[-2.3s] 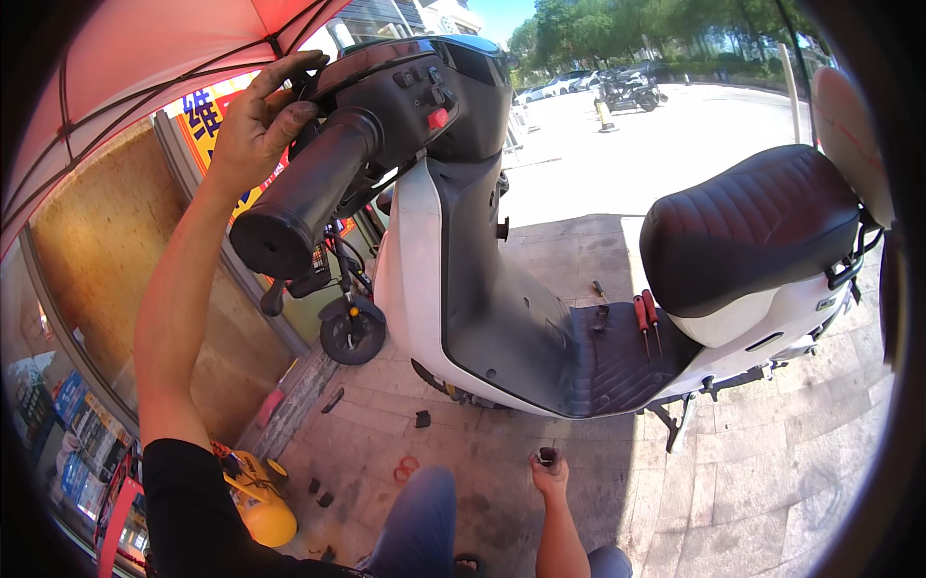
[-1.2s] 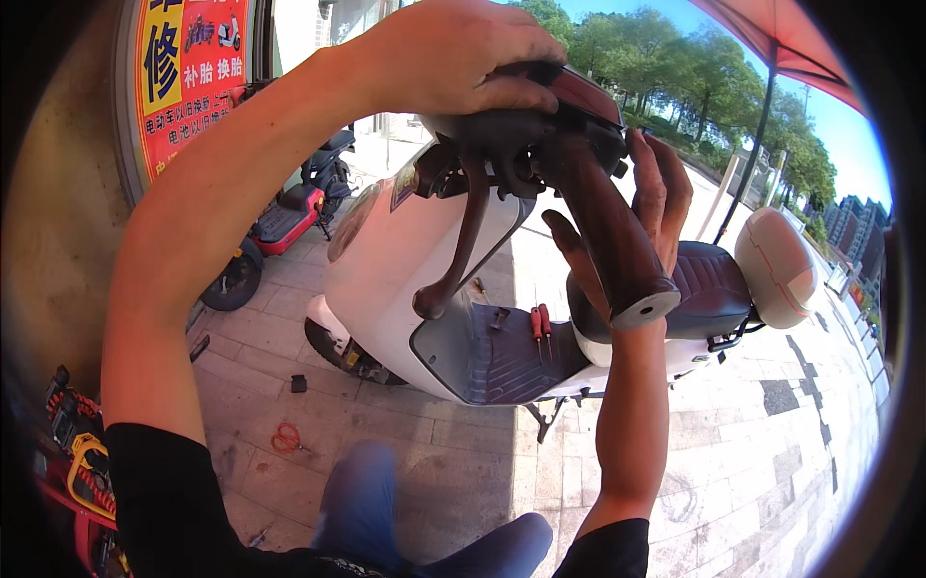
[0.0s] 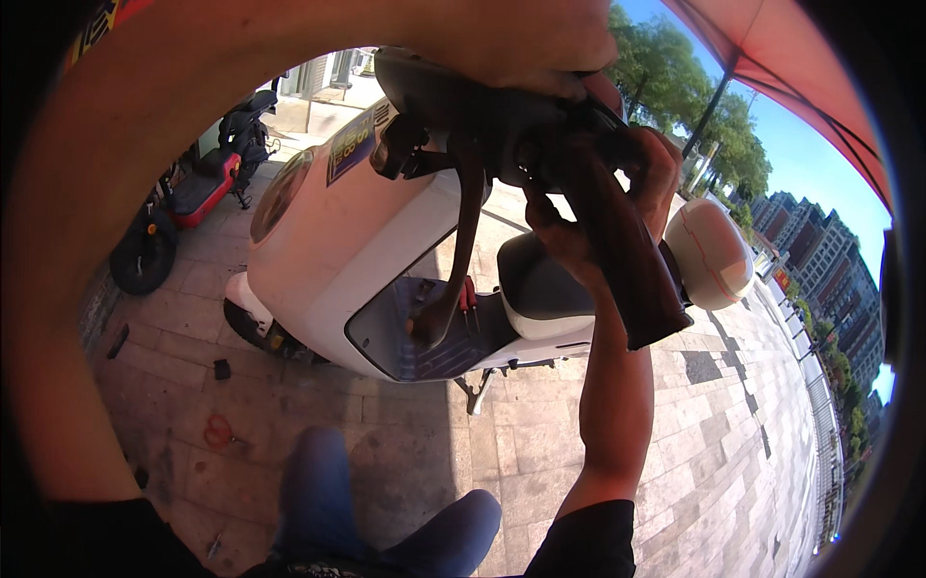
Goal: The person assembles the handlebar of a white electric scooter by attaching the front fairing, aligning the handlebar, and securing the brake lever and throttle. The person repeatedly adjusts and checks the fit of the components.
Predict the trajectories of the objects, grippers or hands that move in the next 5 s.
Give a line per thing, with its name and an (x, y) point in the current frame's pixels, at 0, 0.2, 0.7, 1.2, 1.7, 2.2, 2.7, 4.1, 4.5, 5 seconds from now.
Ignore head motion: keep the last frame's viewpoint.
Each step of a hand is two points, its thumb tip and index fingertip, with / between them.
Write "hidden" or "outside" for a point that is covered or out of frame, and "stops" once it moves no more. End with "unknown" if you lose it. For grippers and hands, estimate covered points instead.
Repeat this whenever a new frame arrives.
black handlebar fairing: (495, 107) (489, 99) (486, 108) (481, 107) (504, 79) (503, 73) (496, 169) (485, 86) (515, 136) (509, 135)
left hand: (562, 71)/(532, 41) (559, 62)/(523, 31) (565, 86)/(534, 44) (560, 80)/(560, 27) (435, 111)/(459, 55) (427, 122)/(460, 62) (280, 179)/(290, 182) (452, 76)/(459, 115) (451, 70)/(464, 111) (443, 70)/(456, 100)
right hand: (538, 191)/(568, 143) (542, 189)/(569, 141) (547, 189)/(574, 146) (560, 187)/(611, 146) (560, 189)/(578, 158) (557, 185)/(561, 157) (541, 328)/(595, 289) (440, 369)/(435, 396) (483, 271)/(464, 297) (470, 248)/(473, 281)

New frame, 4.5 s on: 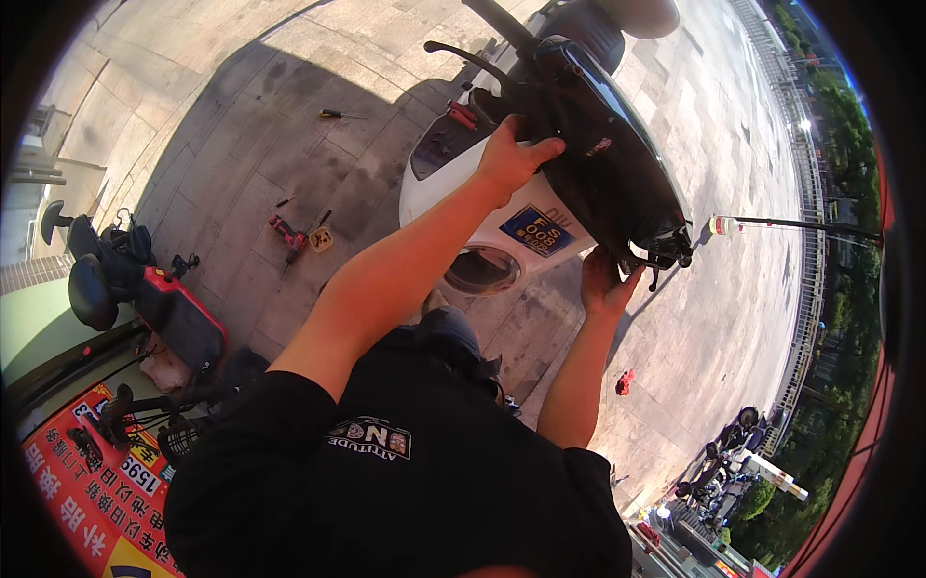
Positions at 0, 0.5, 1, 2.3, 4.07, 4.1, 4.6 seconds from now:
black handlebar fairing: (608, 159) (607, 163) (612, 164) (605, 167) (591, 129) stops
left hand: (561, 143)/(538, 123) (563, 154)/(543, 131) (570, 153)/(547, 135) (559, 132)/(544, 136) (541, 107)/(551, 121) stops
right hand: (646, 266)/(618, 245) (636, 255)/(626, 247) (647, 268)/(637, 259) (653, 267)/(636, 254) (525, 168)/(563, 149) (522, 167)/(564, 146) (540, 163)/(553, 147)

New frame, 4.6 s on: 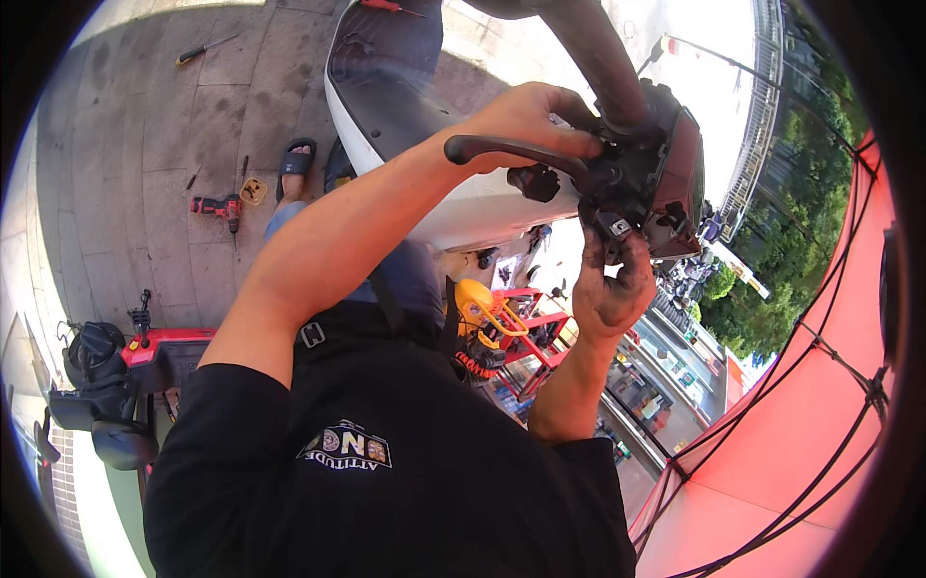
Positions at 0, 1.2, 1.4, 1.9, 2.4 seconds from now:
black handlebar fairing: (658, 188) (664, 186) (667, 187) (654, 184) (648, 205)
left hand: (595, 153)/(591, 141) (599, 163)/(597, 147) (613, 154)/(602, 121) (321, 161)/(327, 154) outside
right hand: (587, 228)/(608, 219) (584, 222)/(601, 199) (583, 223)/(626, 198) (580, 226)/(606, 212) (444, 342)/(486, 352)

